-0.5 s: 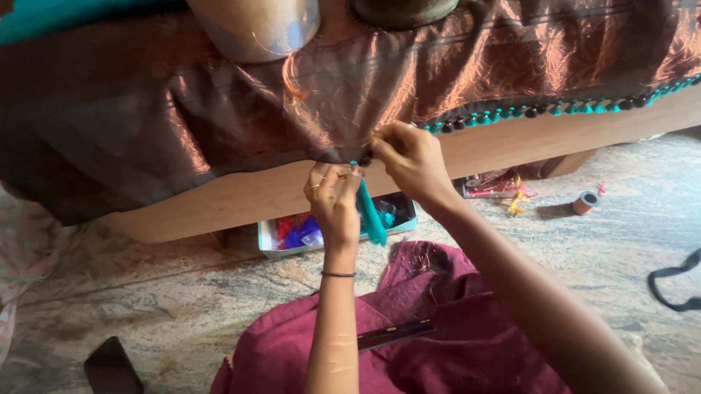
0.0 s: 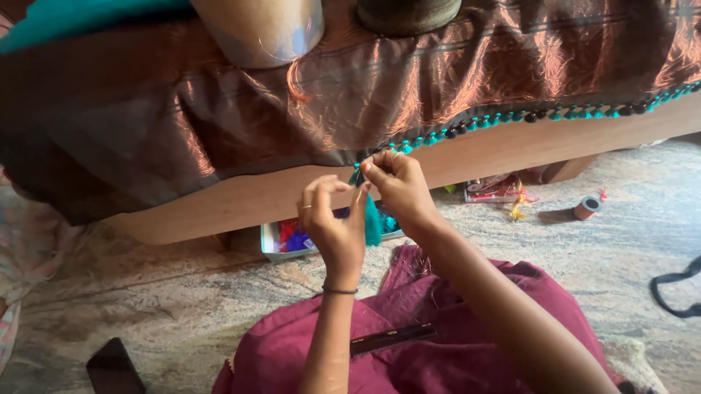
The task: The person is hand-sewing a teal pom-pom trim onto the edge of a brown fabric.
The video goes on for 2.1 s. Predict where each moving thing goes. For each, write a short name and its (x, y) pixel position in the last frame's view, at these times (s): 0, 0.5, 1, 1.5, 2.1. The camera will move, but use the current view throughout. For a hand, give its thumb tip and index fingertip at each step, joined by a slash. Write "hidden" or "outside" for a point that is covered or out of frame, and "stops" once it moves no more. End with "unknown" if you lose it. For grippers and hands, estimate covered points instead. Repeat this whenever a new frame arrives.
teal thread tassel: (371, 214) (369, 211) (369, 213) (362, 193) hidden
left hand: (365, 184)/(352, 181) (357, 173)/(348, 158) (350, 164)/(348, 166) (351, 171)/(348, 170) (345, 172)/(348, 177)
right hand: (363, 164)/(361, 170) (363, 160)/(360, 165) (361, 177)/(362, 175) stops

